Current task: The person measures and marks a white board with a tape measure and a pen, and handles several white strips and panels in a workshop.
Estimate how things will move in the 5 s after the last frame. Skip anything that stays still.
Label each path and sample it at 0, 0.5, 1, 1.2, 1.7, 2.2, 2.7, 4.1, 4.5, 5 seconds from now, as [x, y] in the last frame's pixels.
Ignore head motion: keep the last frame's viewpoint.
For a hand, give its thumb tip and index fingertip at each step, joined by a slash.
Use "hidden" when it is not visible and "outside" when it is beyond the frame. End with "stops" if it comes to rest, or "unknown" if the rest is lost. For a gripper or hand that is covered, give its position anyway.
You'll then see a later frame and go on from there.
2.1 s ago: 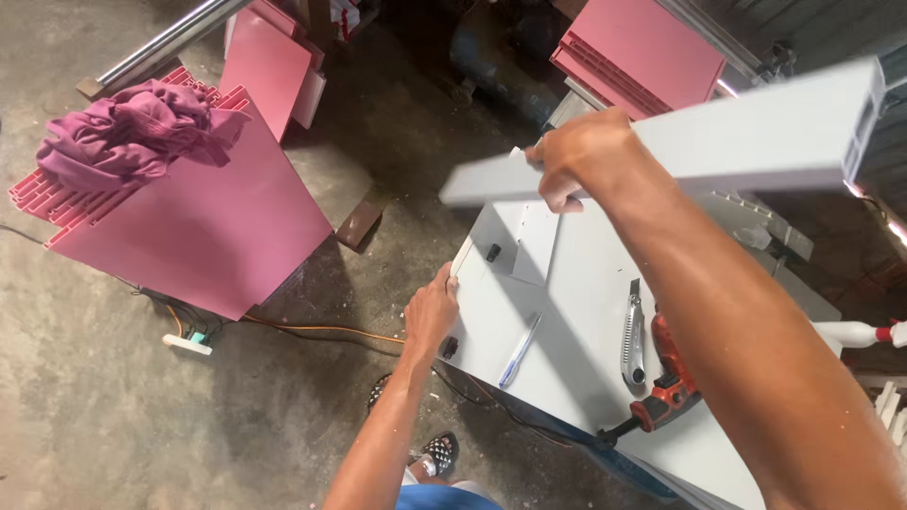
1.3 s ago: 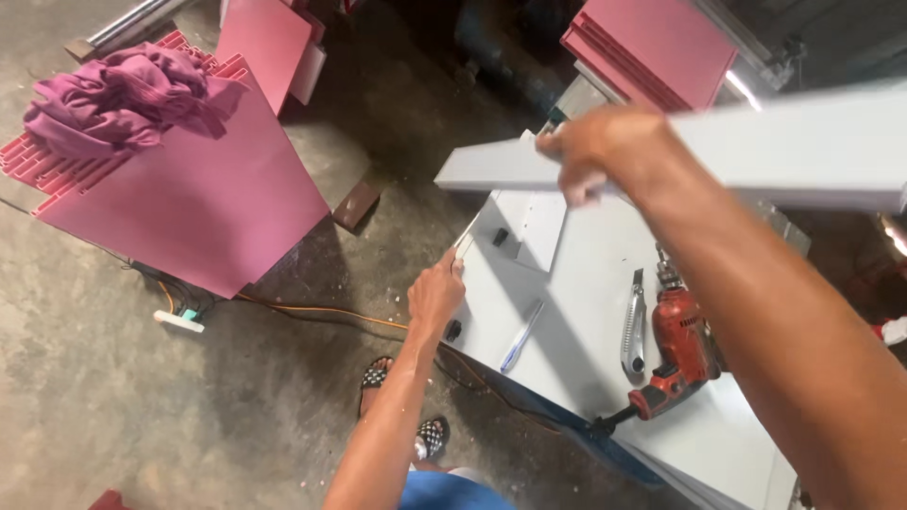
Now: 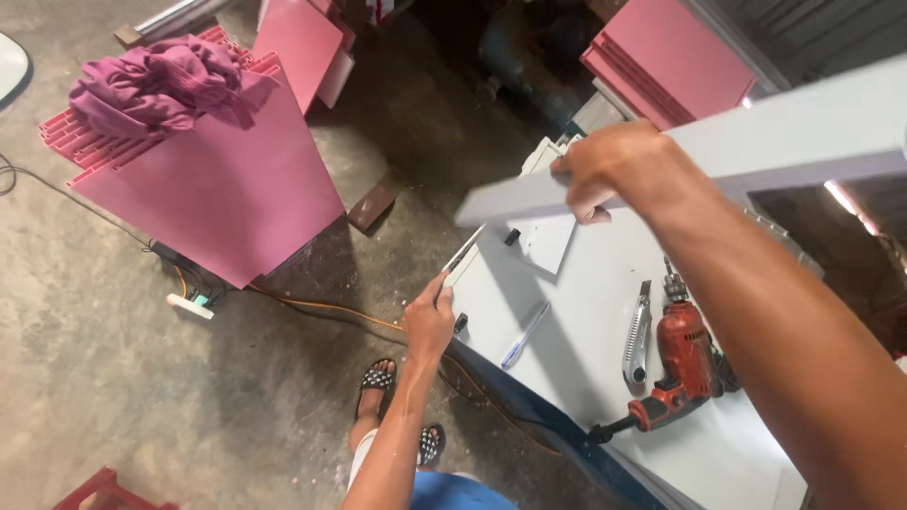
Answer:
long grey hollow plastic strip: [659, 159] [655, 167] [648, 180] [639, 184] [640, 179] [633, 191] [632, 187] [615, 228] [592, 231] [577, 229]
left hand: [446, 290]/[448, 273] [450, 280]/[450, 264] [449, 272]/[448, 257] [442, 264]/[441, 253] [444, 261]/[444, 254] [452, 279]/[419, 254] [442, 280]/[428, 271] [447, 284]/[448, 294] stops
right hand: [605, 214]/[568, 179] [582, 202]/[560, 189] [569, 203]/[572, 198] [561, 187]/[568, 178] [539, 190]/[560, 187] [520, 196]/[561, 191] [519, 203]/[549, 198] [523, 241]/[511, 232] [492, 251]/[492, 249] [467, 248]/[494, 241]

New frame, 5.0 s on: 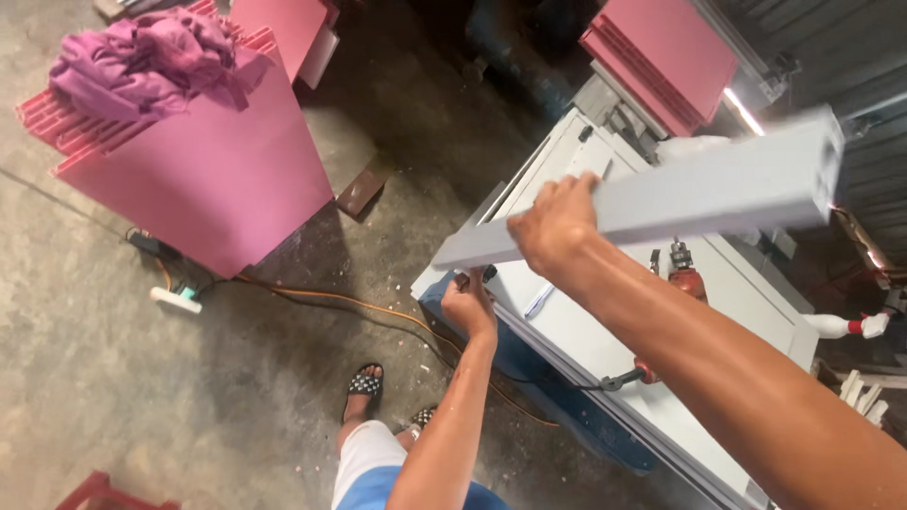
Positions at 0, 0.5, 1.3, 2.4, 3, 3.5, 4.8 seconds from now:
long grey hollow plastic strip: [626, 207] [666, 206] [675, 157] [512, 185] [508, 186] [513, 189] [507, 149]
left hand: [477, 265]/[475, 276] [475, 263]/[457, 263] [475, 265]/[467, 261] [527, 163]/[516, 122] [533, 150]/[530, 128] [544, 156]/[539, 136] [525, 106]/[508, 84]
right hand: [518, 228]/[539, 220] [583, 222]/[573, 215] [580, 181]/[594, 178] [485, 238]/[519, 175] [600, 272]/[628, 253] [603, 270]/[631, 252] [620, 255]/[624, 250]

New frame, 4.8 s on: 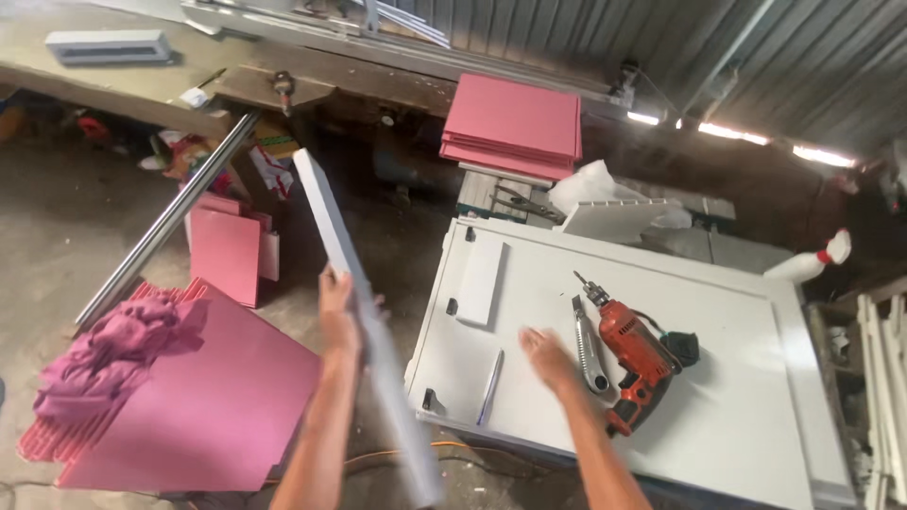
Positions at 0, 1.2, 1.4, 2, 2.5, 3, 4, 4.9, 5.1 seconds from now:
long grey hollow plastic strip: [361, 312] [456, 232] [448, 196] [490, 176] [648, 352] [744, 410] [793, 347] stops
red electric drill: [633, 348] [633, 348] [633, 348] [633, 348] [633, 348] [633, 348] [633, 348] [599, 349] [602, 347]
blue and white pen: [489, 387] [489, 387] [489, 387] [489, 387] [489, 387] [489, 387] hidden [468, 282] [483, 299]
left hand: [352, 278]/[340, 263] [397, 387]/[386, 363] [385, 398]/[366, 381] [381, 405]/[375, 394] [388, 335]/[398, 329] [411, 304]/[396, 324] [442, 377]/[441, 373] [480, 300]/[451, 300] [497, 311]/[471, 322]
right hand: [519, 336]/[530, 324] [431, 248]/[429, 240] [423, 222]/[427, 214] [466, 202]/[475, 186] [621, 424]/[671, 361] [706, 433]/[769, 409] [781, 373]/[805, 366] [601, 377]/[622, 387] [612, 369]/[620, 379]

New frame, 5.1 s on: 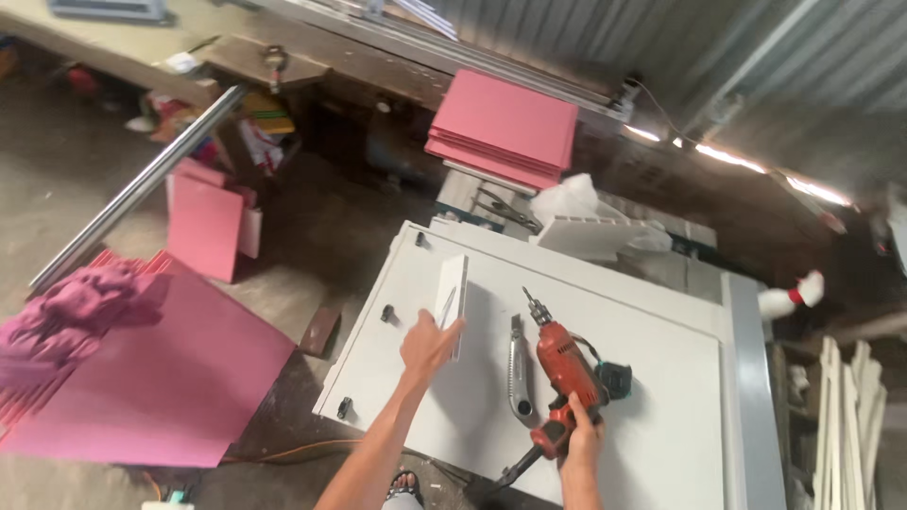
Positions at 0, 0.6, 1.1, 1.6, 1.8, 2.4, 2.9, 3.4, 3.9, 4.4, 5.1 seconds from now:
red electric drill: [565, 368] [694, 436] [836, 455] [818, 392] [828, 388] [792, 388] stops
blue and white pen: [448, 307] [484, 348] [516, 338] [511, 340] [538, 350] [770, 367] [770, 367] [800, 403] hidden hidden [754, 404]
silver utility knife: [519, 371] [519, 371] [519, 371] [542, 382] [553, 388] hidden hidden [796, 402] stops
short white plastic offcut: [451, 305] [491, 344] [518, 332] [518, 343] [546, 347] [784, 370] [781, 372] [851, 415] [865, 411] [792, 373] [666, 262]
left hand: [460, 322]/[435, 329] [499, 366]/[476, 366] [538, 361]/[487, 348] [521, 383]/[496, 362] [564, 395]/[535, 380] [776, 419]/[733, 373] [778, 406]/[741, 366] [789, 414]/[772, 414] [720, 411]/[715, 400] [729, 417]/[720, 403] [591, 451]/[567, 418]
right hand: [571, 393]/[578, 403] [696, 491]/[666, 478] [841, 487]/[816, 468] [831, 417]/[815, 406] [842, 408]/[820, 397] [808, 404]/[775, 404] [828, 460]/[859, 463] [858, 462]/[825, 435] [854, 434]/[831, 419] [797, 396]/[785, 388] [685, 292]/[682, 282]

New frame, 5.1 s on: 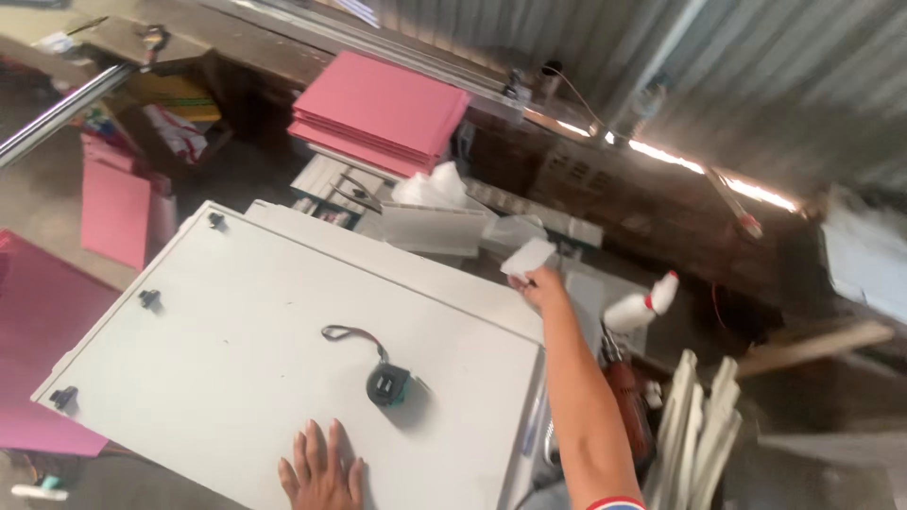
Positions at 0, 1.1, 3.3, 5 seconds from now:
white door panel with black hinges: [305, 375] [305, 375] [175, 396] outside
left hand: [363, 461]/[334, 423] [319, 439]/[304, 408] [102, 490]/[108, 460] outside
right hand: [552, 293]/[555, 283] [539, 281]/[547, 272] outside outside

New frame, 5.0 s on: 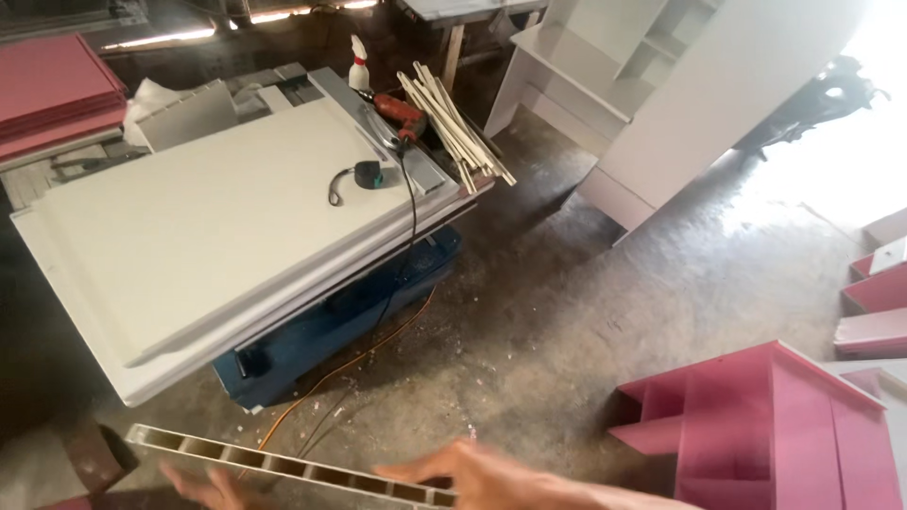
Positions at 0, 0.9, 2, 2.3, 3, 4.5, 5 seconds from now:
white door panel with black hinges: [333, 477] [673, 309] [638, 159] [630, 154] [615, 126] hidden hidden
left hand: [207, 484]/[172, 471] [601, 258]/[594, 272] unknown
right hand: outside/[376, 466] [696, 299]/[703, 281] [647, 143]/[645, 137] [641, 143]/[638, 139] [618, 119]/[616, 114] [554, 179]/[548, 173] [501, 157]/[491, 148]

